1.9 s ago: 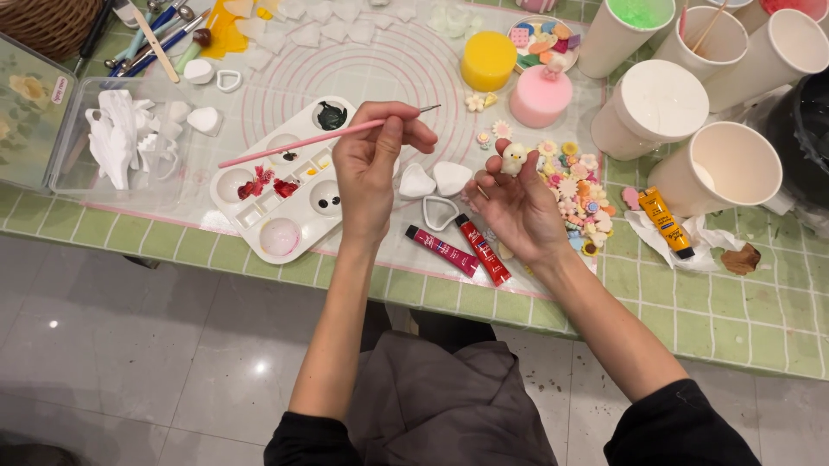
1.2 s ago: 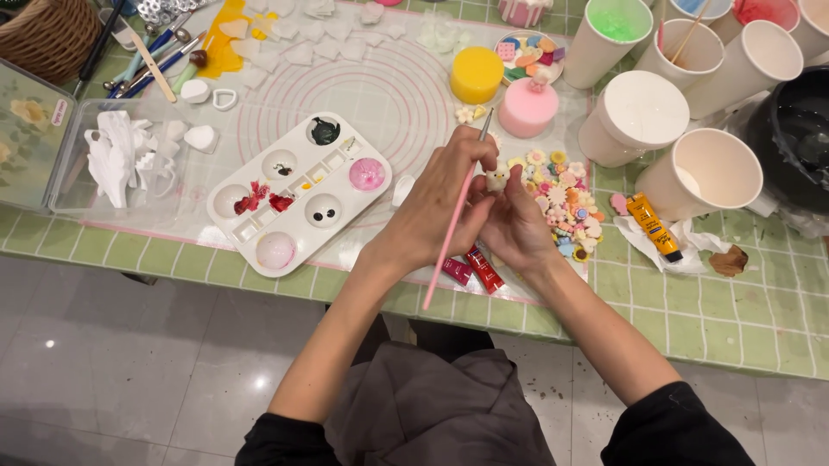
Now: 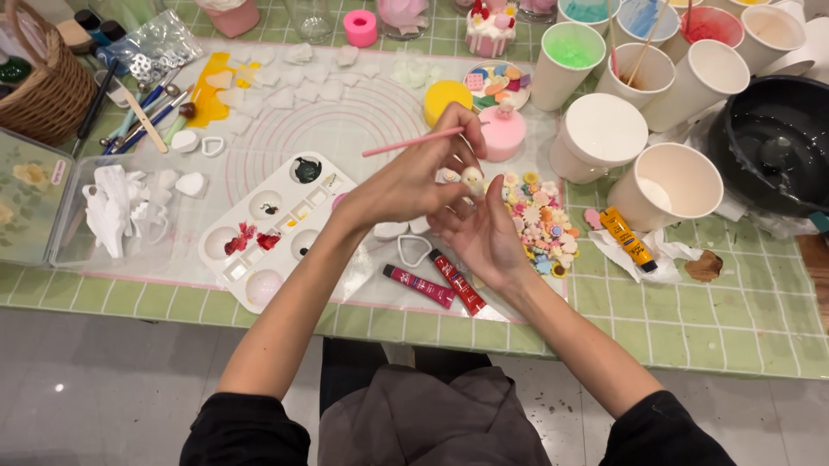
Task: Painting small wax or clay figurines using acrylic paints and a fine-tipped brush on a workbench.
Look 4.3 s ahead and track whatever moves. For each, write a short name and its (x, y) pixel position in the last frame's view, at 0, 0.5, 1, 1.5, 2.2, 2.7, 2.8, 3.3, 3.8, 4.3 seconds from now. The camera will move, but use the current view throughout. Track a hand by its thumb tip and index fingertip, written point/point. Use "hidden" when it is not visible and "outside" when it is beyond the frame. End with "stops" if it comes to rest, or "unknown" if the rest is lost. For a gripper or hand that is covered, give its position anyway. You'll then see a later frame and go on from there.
pink fine-tipped paintbrush: (425, 138) (393, 59) (407, 126) (377, 109) (342, 89) (261, 181) (278, 185) (545, 222) (586, 228) (611, 264)
pale yellow chick figurine: (473, 181) (456, 109) (465, 165) (415, 113) (403, 135) stops
crumpled white tissue: (654, 255) (654, 255) (654, 255) (654, 255) (654, 255) (654, 255) (654, 255) (652, 253) (639, 244) (644, 246)
left hand: (473, 197)/(478, 150) (453, 125)/(448, 69) (462, 180)/(470, 130) (412, 117)/(413, 82) (398, 89)/(389, 84) (293, 173)/(314, 185) (318, 181)/(334, 192) (592, 230)/(598, 237) (626, 239)/(628, 244) (641, 263)/(642, 263)
right hand: (501, 179)/(454, 185) (495, 178)/(458, 174) (502, 174)/(457, 179) (507, 173)/(476, 180) (508, 172)/(480, 179) (496, 187)/(487, 172) (510, 225)/(501, 211) (656, 266)/(668, 254) (656, 263)/(653, 255) (654, 265)/(653, 256)

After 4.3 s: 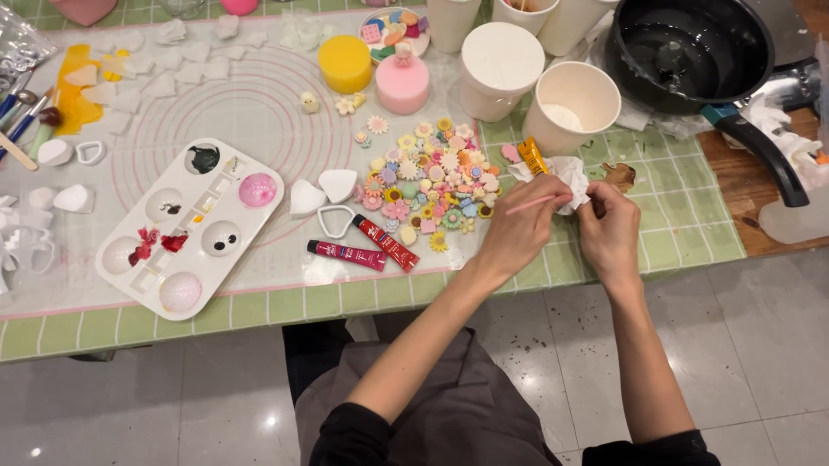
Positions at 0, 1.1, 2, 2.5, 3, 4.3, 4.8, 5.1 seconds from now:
pink fine-tipped paintbrush: (538, 202) (498, 168) (491, 173) (306, 208) (114, 275) hidden (339, 212) (292, 207)
pink and white bear figurine: (404, 54) (404, 54) (404, 54) (404, 54) (405, 66) (377, 202) (357, 246) (343, 252)
crumpled white tissue: (569, 180) (571, 182) (567, 174) (561, 171) (588, 189) stops
magenta paint tube: (350, 254) (350, 254) (350, 254) (350, 254) (350, 254) (350, 254) (337, 253) (267, 250)
small black tube cap: (312, 246) (312, 246) (312, 246) (312, 246) (312, 246) (312, 246) (309, 245) (234, 234)
left hand: (564, 195)/(565, 196) (537, 168)/(546, 178) (530, 169)/(542, 177) (362, 175)/(382, 172) (133, 247)/(160, 234) (206, 216)/(222, 221) (318, 257)/(314, 227) (254, 249)/(244, 225)
right hand: (580, 196)/(578, 188) (576, 189)/(571, 184) (572, 180)/(568, 174) (551, 183)/(555, 175) (409, 71)/(421, 19) (389, 203)/(382, 185) (371, 256)/(359, 234) (356, 260)/(349, 237)

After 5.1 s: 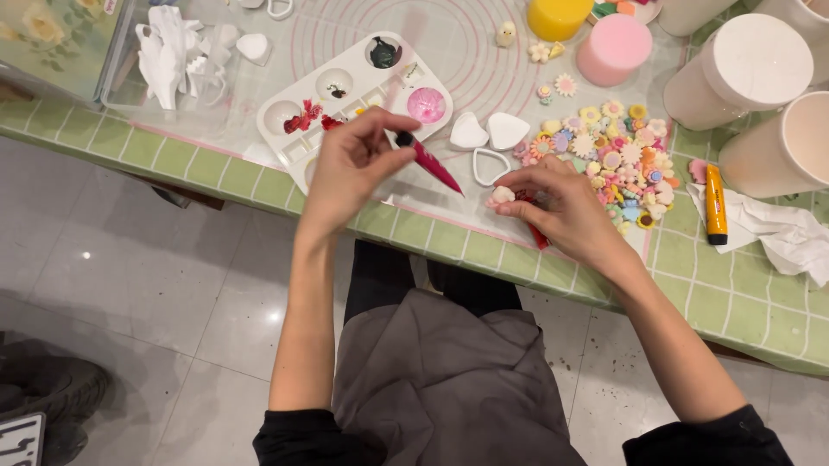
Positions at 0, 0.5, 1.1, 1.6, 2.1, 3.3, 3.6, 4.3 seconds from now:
pink fine-tipped paintbrush: (467, 132) (393, 85) (496, 157) (458, 116) (476, 127) (460, 134) (454, 121) (369, 69)
magenta paint tube: (433, 166) (439, 190) (473, 170) (474, 191) (492, 181) (464, 210) (443, 208) (361, 93)
small black tube cap: (404, 138) (436, 146) (476, 154) (511, 161) (516, 165) (510, 185) (535, 174) (541, 164)
left hand: (414, 161)/(416, 133) (434, 162)/(420, 118) (494, 180)/(497, 177) (478, 170)/(510, 197) (488, 180)/(508, 195) (472, 183)/(496, 223) (456, 181)/(475, 210) (367, 97)/(344, 95)
right hand: (502, 211)/(503, 185) (501, 219)/(498, 183) (519, 149)/(517, 145) (517, 160)/(517, 152) (516, 175)/(518, 166) (519, 199)/(511, 184) (530, 192)/(528, 179) (542, 175)/(540, 153)

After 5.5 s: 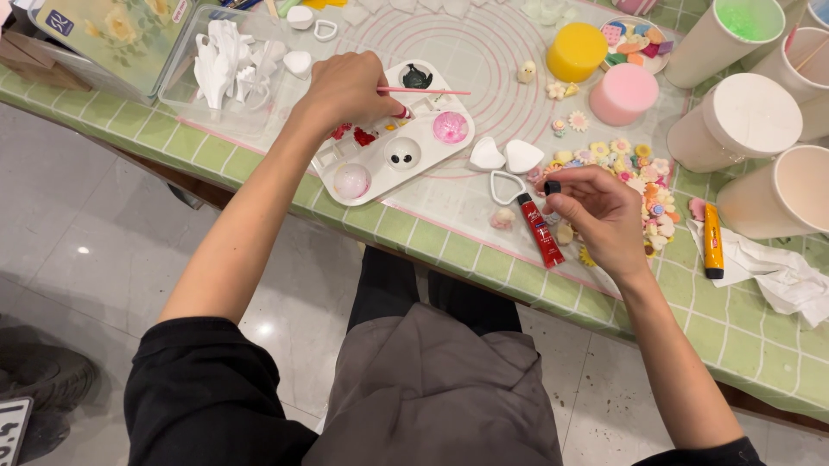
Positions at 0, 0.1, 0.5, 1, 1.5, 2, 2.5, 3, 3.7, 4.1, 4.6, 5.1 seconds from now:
pink fine-tipped paintbrush: (404, 89) (402, 87) (417, 48) (485, 136) (500, 176) (521, 171) (520, 180) (528, 167) (560, 216) (540, 200) (519, 183) (501, 153)
magenta paint tube: (396, 109) (393, 106) (416, 84) (489, 176) (477, 202) (509, 208) (516, 209) (520, 204) (516, 221) (584, 190) (725, 252) (726, 269)
small black tube cap: (552, 188) (554, 185) (543, 166) (524, 173) (517, 201) (535, 204) (534, 207) (541, 200) hidden hidden (744, 292) (731, 300)
left hand: (398, 118)/(377, 104) (396, 114)/(375, 103) (420, 90)/(409, 111) (482, 175)/(490, 188) (494, 206)/(484, 215) (507, 202)/(508, 223) (515, 206)/(512, 226) (517, 196)/(510, 226) (544, 224)/(531, 219) (535, 185)/(532, 176) (528, 198)/(522, 186) (494, 177)/(496, 176)
right hand: (553, 200)/(550, 178) (555, 198)/(553, 174) (550, 177)/(544, 156) (529, 185)/(525, 166) (523, 212)/(519, 190) (536, 209)/(536, 190) (537, 199)/(542, 201) (540, 208)/(540, 191) (558, 201)/(556, 230) (638, 201)/(613, 224) (735, 287)/(748, 297) (574, 244)/(587, 238)

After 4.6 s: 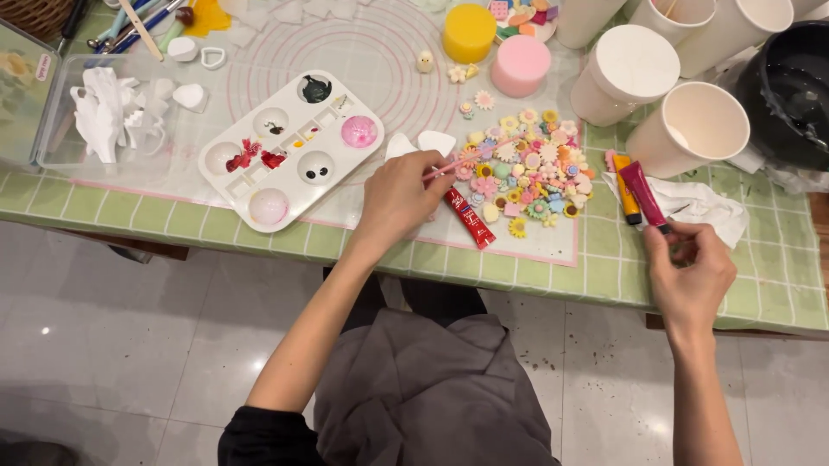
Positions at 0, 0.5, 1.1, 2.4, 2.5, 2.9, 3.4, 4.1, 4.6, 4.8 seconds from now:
pink fine-tipped paintbrush: (440, 171) (412, 145) (138, 118) (242, 122) (243, 122) (188, 127) (181, 132) (615, 175) (681, 177) (686, 176)
pink and white bear figurine: (427, 213) (427, 213) (430, 204) (403, 179) (404, 179) (418, 170) (430, 167) (803, 225) (715, 202) (708, 204)
crumpled white tissue: (701, 207) (701, 207) (701, 207) (701, 207) (701, 207) (701, 207) (701, 207) (701, 207) (689, 193) (689, 194)
magenta paint tube: (644, 195) (648, 213) stops
left hand: (451, 183)/(445, 173) (410, 170)/(413, 169) (194, 126)/(249, 122) (271, 125)/(274, 130) (271, 124)/(274, 129) (252, 120)/(265, 124) (244, 126)/(261, 133) (653, 190)/(663, 182) (694, 195)/(684, 195) (691, 197)/(677, 195)
right hand: (659, 226)/(672, 232) (502, 219)/(513, 210) (431, 213)/(442, 192) (419, 180)/(396, 168) (423, 179)/(399, 173) (437, 164)/(412, 170) (451, 158)/(420, 164) (812, 234)/(790, 225) (720, 206)/(711, 196) (704, 208)/(698, 205)

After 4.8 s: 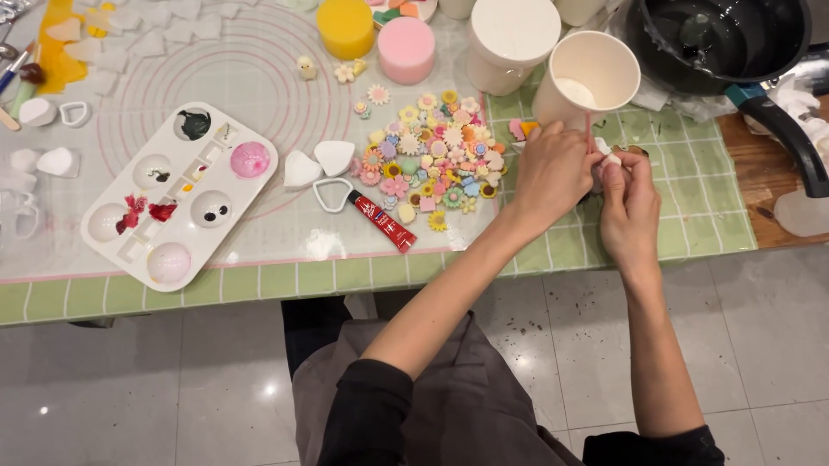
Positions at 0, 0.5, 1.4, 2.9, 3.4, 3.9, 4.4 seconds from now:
pink fine-tipped paintbrush: (588, 136) (524, 126) (381, 104) (131, 209) (85, 178) (165, 165) (202, 161)
pink and white bear figurine: (610, 162) (616, 159) (573, 149) (316, 176) (350, 163) (372, 137) (366, 138)
crumpled white tissue: (600, 150) (591, 168) (567, 170) stops
left hand: (597, 156)/(584, 156) (582, 154)/(582, 151) (418, 109)/(434, 118) (179, 206)/(182, 212) (190, 157)/(213, 151) (274, 144)/(294, 128) (293, 134)/(309, 128)
right hand: (611, 164)/(606, 161) (621, 160)/(611, 155) (589, 145)/(584, 140) (328, 159)/(298, 177) (370, 148)/(332, 168) (393, 122)/(359, 131) (386, 123)/(361, 143)

